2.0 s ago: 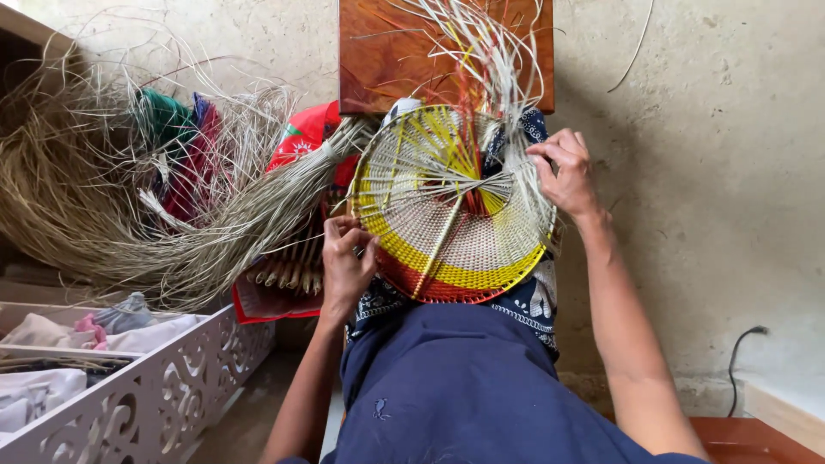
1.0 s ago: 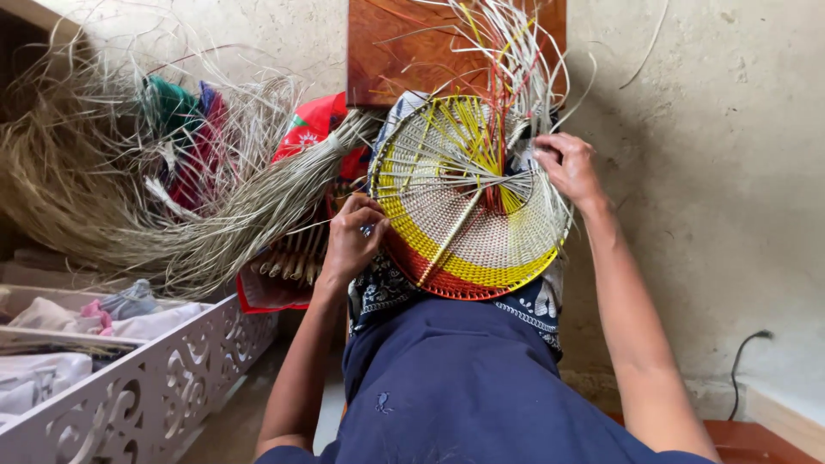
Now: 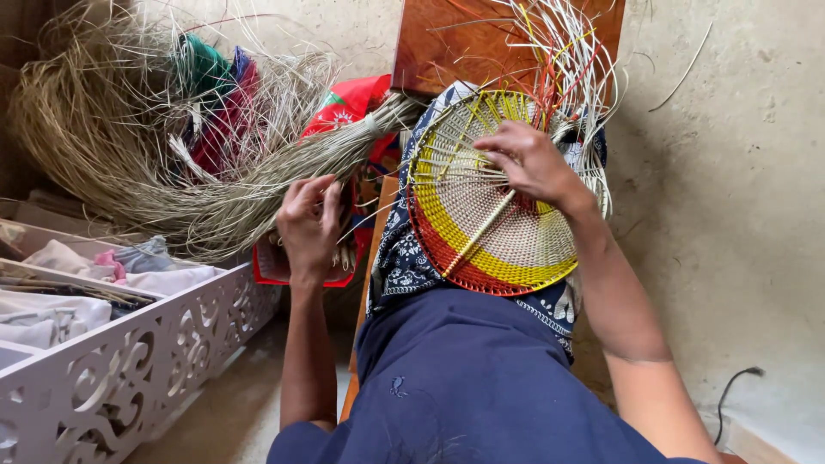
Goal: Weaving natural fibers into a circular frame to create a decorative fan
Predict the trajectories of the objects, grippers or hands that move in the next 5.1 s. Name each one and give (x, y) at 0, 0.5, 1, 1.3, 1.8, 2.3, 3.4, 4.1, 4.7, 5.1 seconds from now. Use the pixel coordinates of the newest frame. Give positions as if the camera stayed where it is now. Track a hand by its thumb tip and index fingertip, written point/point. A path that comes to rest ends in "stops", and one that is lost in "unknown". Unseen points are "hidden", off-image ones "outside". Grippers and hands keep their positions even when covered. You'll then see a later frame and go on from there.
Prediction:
left hand: (337, 187)/(337, 178) (397, 238)/(394, 239) (420, 229)/(410, 210) (408, 211)/(404, 198) (402, 195)/(408, 189) (386, 192)/(386, 190) (396, 208)/(394, 200) (402, 214)/(404, 225) (416, 195)/(412, 187) (416, 191)/(411, 183)
right hand: (485, 153)/(470, 144) (489, 185)/(490, 181) (450, 190)/(449, 189) (449, 192)/(456, 191) (449, 191)/(453, 191) (434, 183)/(435, 182) (394, 186)/(397, 194) (382, 207)/(392, 216) (568, 182)/(568, 170) (516, 179)/(516, 169)

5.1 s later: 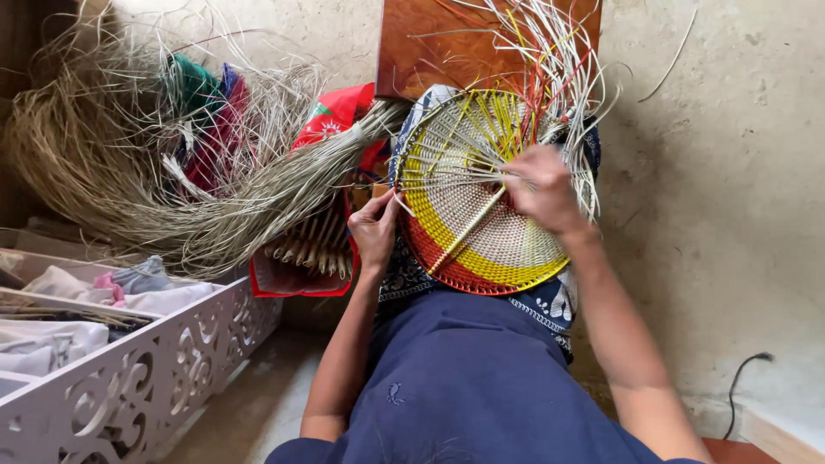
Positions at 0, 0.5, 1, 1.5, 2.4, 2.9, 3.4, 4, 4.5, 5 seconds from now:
right hand: (501, 178)/(500, 168) (385, 187)/(391, 197) (398, 185)/(401, 197) (403, 180)/(403, 186) (424, 188)/(425, 187) (407, 186)/(413, 186) (418, 188)/(415, 183) (414, 190)/(410, 186) (427, 158)/(412, 150) (390, 187)/(390, 190)

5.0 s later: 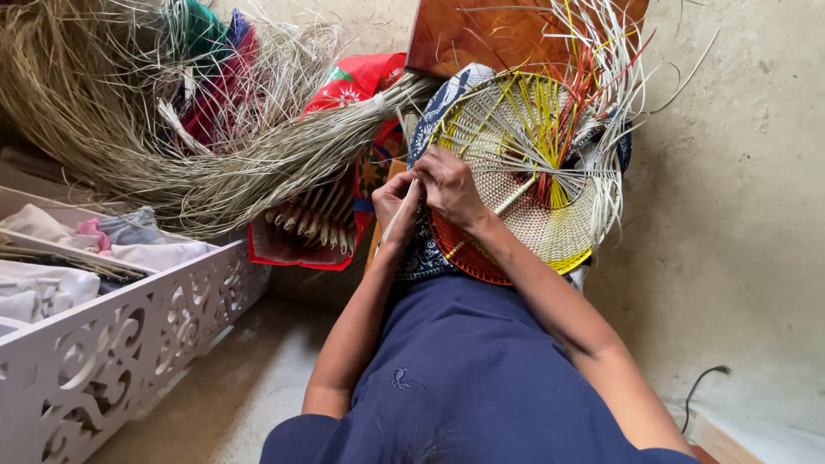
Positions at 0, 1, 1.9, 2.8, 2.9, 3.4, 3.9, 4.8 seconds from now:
right hand: (415, 167)/(415, 170) (443, 193)/(445, 186) (440, 174)/(442, 173) (441, 174)/(446, 172) (440, 171)/(445, 170) (433, 166)/(435, 163) (437, 183)/(437, 180) (412, 160)/(412, 158)

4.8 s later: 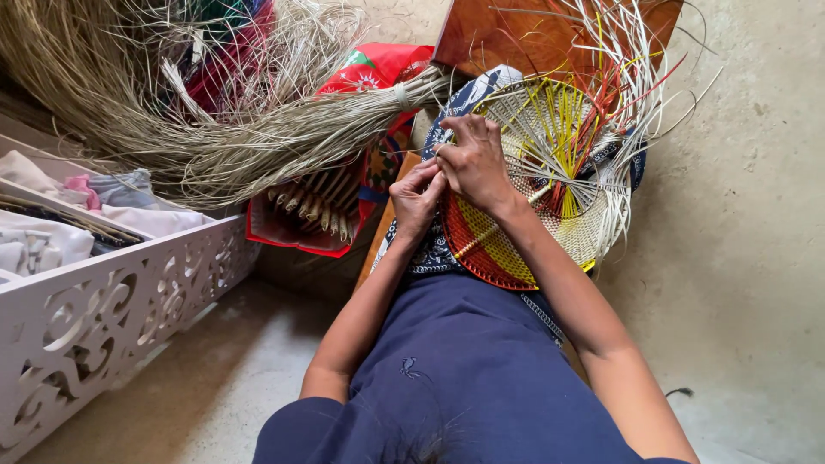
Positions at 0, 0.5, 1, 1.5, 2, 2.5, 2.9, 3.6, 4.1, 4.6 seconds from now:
round woven fan with loose fiber ends: (535, 184) (533, 185) (537, 195) (576, 196) (528, 192) (515, 191) (519, 191) (526, 187) (515, 189) (542, 188)
left hand: (447, 172)/(444, 162) (446, 174)/(445, 165) (452, 180)/(449, 168) (471, 189)/(465, 181) (579, 185)/(573, 192) (576, 185)/(570, 188) (578, 185)/(574, 187) (579, 184)/(582, 180) (580, 184)/(578, 180) (584, 183)/(584, 184)
right hand: (435, 154)/(436, 152) (454, 179)/(460, 188) (495, 208)/(492, 210) (509, 223)/(511, 221) (615, 181)/(614, 180) (583, 180)/(581, 180) (583, 182)/(583, 180) (616, 175)/(626, 155) (626, 195)/(632, 177) outside

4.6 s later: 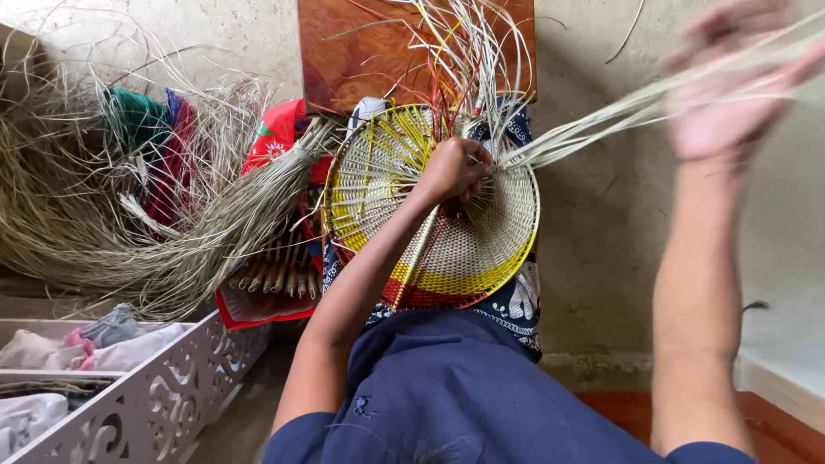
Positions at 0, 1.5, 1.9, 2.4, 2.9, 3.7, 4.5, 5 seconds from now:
left hand: (483, 174)/(486, 173) (493, 175)/(492, 169) (494, 167)/(489, 164) (490, 168)/(487, 164) (489, 165)/(489, 159) (483, 161)/(479, 160) (488, 163)/(477, 163) (485, 165)/(466, 155)
right hand: (747, 64)/(701, 60) (495, 173)/(494, 170) (498, 164)/(501, 164) (498, 162)/(503, 161) (507, 165)/(505, 166) (500, 158)/(499, 161) (500, 140)/(499, 144) (502, 149)/(501, 152)

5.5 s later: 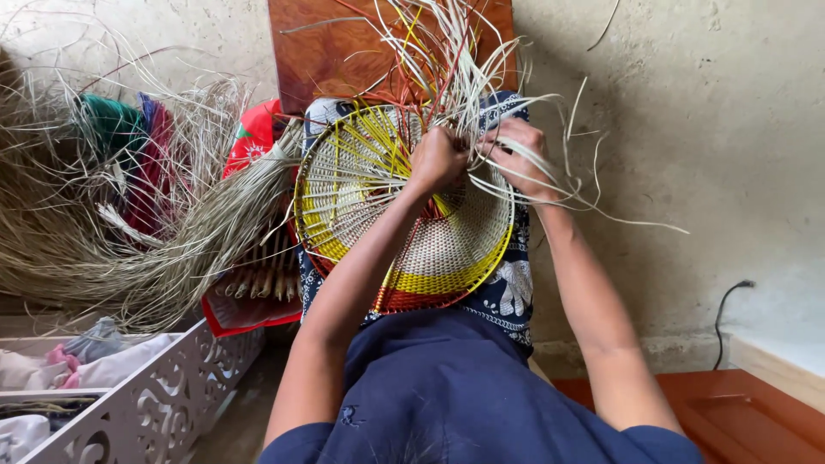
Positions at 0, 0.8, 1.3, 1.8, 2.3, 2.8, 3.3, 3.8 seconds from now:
left hand: (473, 152)/(462, 152) (474, 150)/(462, 149) (472, 158)/(454, 150) (476, 149)/(460, 150) (474, 148)/(468, 149) (476, 147)/(464, 148) (484, 151)/(464, 153) (453, 69)/(454, 72)
right hand: (478, 146)/(481, 146) (483, 139)/(488, 140) (489, 130)/(493, 124) (484, 147)/(495, 147) (491, 131)/(492, 128) (494, 170)/(490, 147) (627, 132)/(610, 145) (562, 210)/(565, 238)

